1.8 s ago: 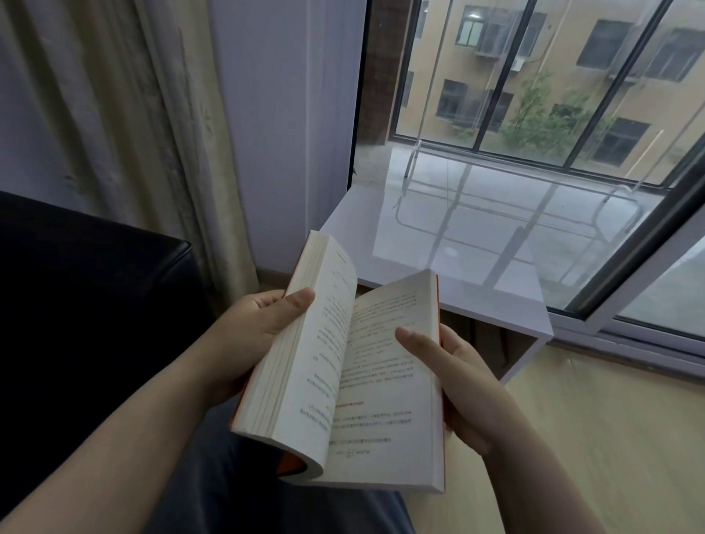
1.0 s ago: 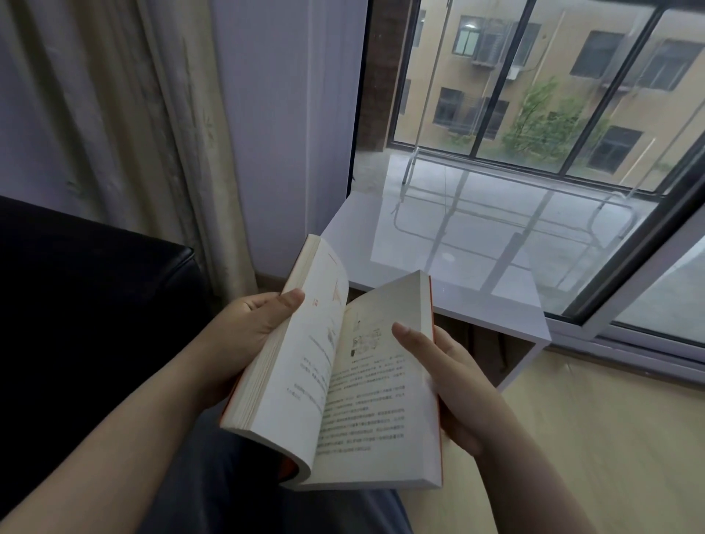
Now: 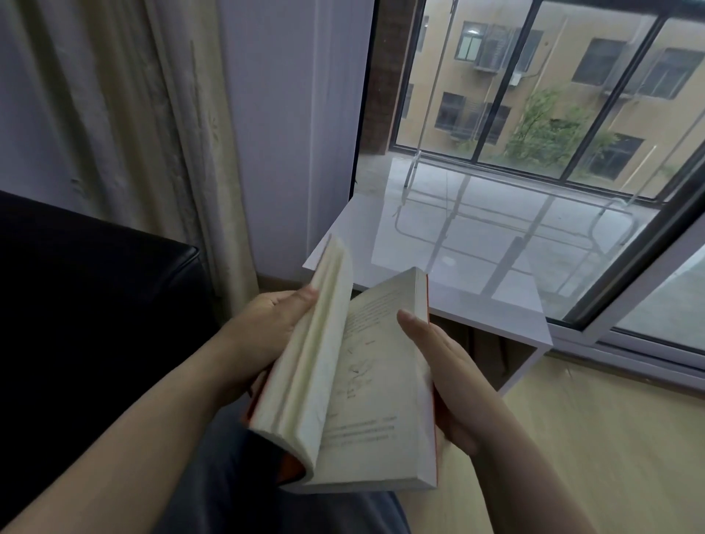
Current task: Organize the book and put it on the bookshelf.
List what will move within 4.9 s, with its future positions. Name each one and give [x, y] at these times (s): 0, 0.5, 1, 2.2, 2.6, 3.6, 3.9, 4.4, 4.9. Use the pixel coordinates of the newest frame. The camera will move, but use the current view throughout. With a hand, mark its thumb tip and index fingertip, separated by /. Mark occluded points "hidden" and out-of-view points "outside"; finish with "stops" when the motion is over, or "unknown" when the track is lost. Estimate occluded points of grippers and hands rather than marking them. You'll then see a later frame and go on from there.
orange paperback book: [352, 380] [375, 388] [394, 366] [453, 393] [430, 393] [404, 359] [406, 355] [406, 351] [405, 344]
left hand: [320, 283]/[340, 313] [358, 338]/[362, 336] [339, 321]/[350, 320] [426, 372]/[419, 355] [412, 377]/[408, 375] [401, 352]/[393, 352] [403, 351]/[403, 354] [402, 343]/[398, 355] [403, 331]/[398, 346]
right hand: [394, 315]/[381, 318] [413, 350]/[403, 339] [446, 346]/[431, 315] [476, 392]/[484, 370] [449, 385]/[458, 369] [382, 409]/[402, 395] [387, 405]/[400, 392] [388, 393]/[398, 384] [395, 376]/[393, 373]

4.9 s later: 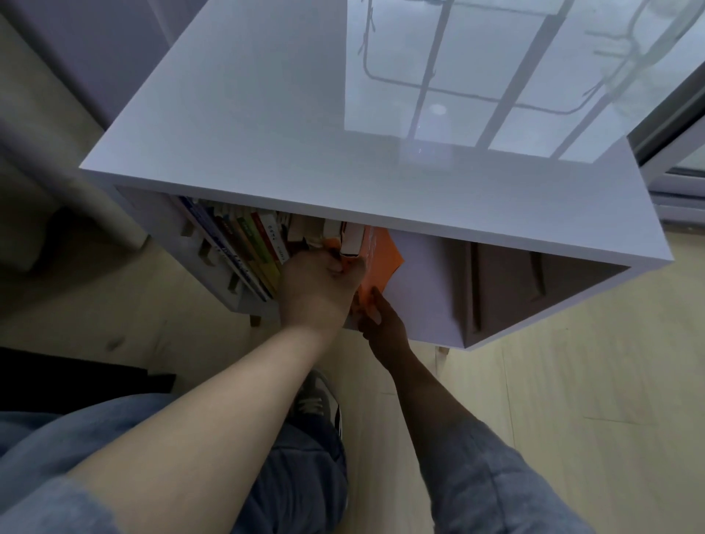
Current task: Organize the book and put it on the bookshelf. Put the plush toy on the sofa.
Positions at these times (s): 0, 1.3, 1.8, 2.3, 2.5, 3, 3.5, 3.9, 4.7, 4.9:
orange paperback book: [371, 262] [372, 293] [372, 293] [372, 293] [372, 293] hidden hidden hidden hidden hidden
left hand: [359, 253]/[354, 279] [338, 350]/[326, 332] unknown
right hand: [365, 303]/[362, 299] [391, 362]/[418, 324] outside unknown

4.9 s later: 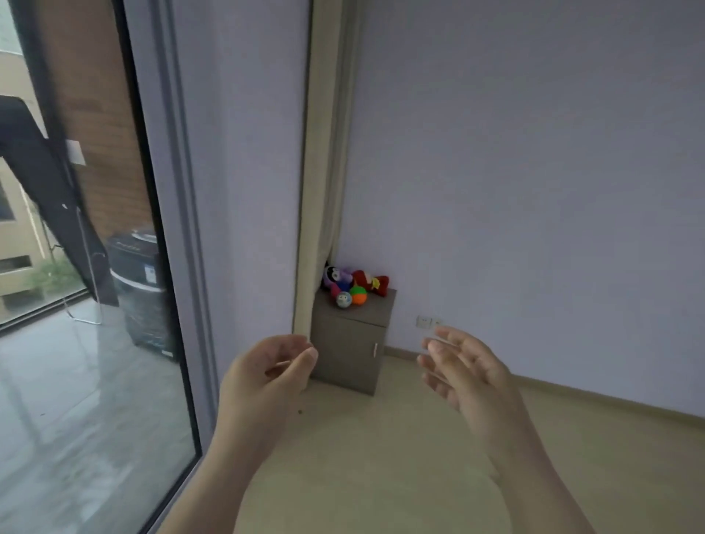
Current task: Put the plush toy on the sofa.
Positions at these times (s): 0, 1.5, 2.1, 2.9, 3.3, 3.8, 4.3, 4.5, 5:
purple plush toy: [337, 277] [337, 277] [337, 277] [337, 277] [337, 277] [335, 276] [340, 272] [346, 260] [350, 236]
red plush deer with yellow scarf: [370, 283] [370, 283] [370, 283] [370, 283] [370, 283] [369, 282] [374, 274] [375, 263] [378, 232]
left hand: [313, 350]/[313, 340] [372, 219]/[373, 215] [366, 228]/[366, 225] [359, 254]/[353, 255] [358, 264]/[354, 264] [353, 273]/[353, 271] [354, 260]/[346, 263] [355, 246]/[351, 250] [356, 223]/[354, 221]
right hand: [434, 345]/[431, 329] [406, 216]/[406, 214] [400, 223]/[399, 222] [390, 253]/[390, 256] [387, 271]/[388, 273] [381, 278]/[383, 278] [383, 265]/[384, 267] [383, 254]/[385, 255] [384, 223]/[386, 220]

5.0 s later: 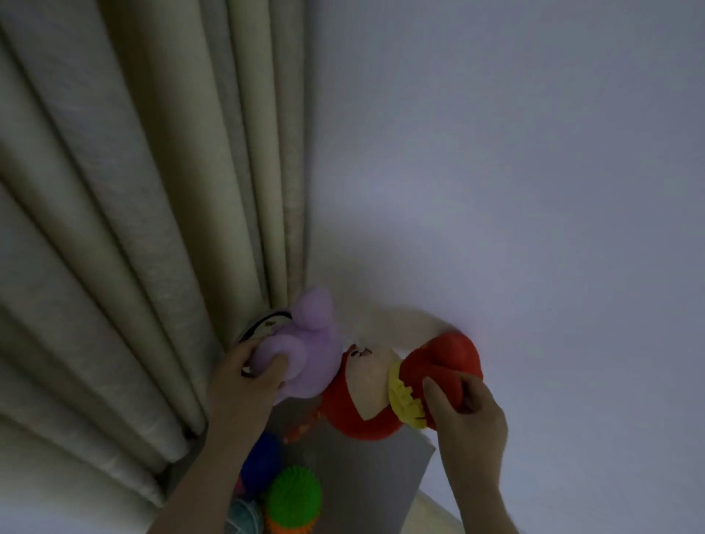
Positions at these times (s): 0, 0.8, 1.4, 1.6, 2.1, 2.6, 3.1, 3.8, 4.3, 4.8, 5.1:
purple plush toy: [295, 347] [296, 496] hidden hidden hidden hidden hidden hidden hidden hidden hidden
red plush deer with yellow scarf: [394, 388] [477, 464] hidden hidden hidden hidden hidden hidden hidden hidden hidden
left hand: [287, 358]/[282, 346] outside unknown
right hand: [426, 382]/[434, 378] [514, 431]/[564, 445] unknown

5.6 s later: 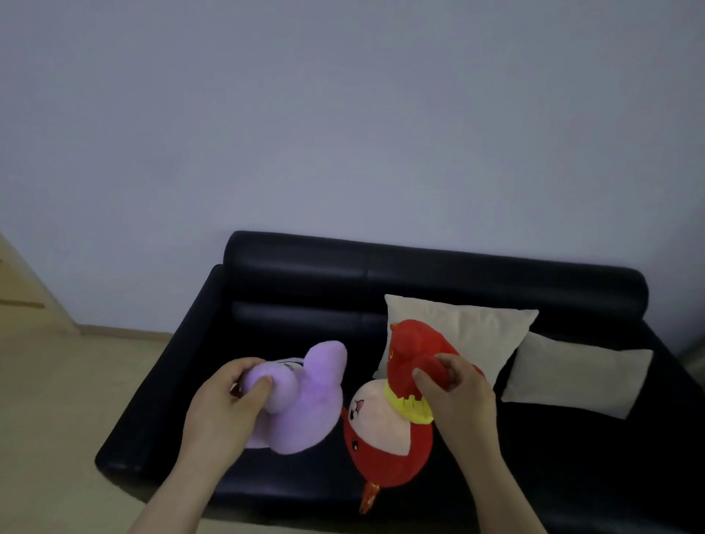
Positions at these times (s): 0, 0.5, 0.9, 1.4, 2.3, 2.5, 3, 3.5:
purple plush toy: [295, 400] [264, 312] [272, 323] [285, 377] [278, 432] [283, 423] [292, 338] [295, 344]
red plush deer with yellow scarf: [399, 407] [339, 344] [330, 348] [341, 374] [343, 407] [342, 400] [343, 330] [340, 333]
left hand: [267, 380]/[273, 366] [263, 310]/[269, 295] [267, 322]/[273, 315] [267, 383]/[279, 378] [286, 419]/[283, 400] [285, 410]/[279, 396] [296, 335]/[285, 320] [292, 344]/[286, 324]
right hand: [414, 369]/[430, 357] [358, 325]/[367, 321] [352, 341]/[354, 344] [337, 386]/[339, 388] [330, 389]/[366, 376] [333, 386]/[364, 374] [331, 332]/[364, 322] [329, 339]/[363, 327]

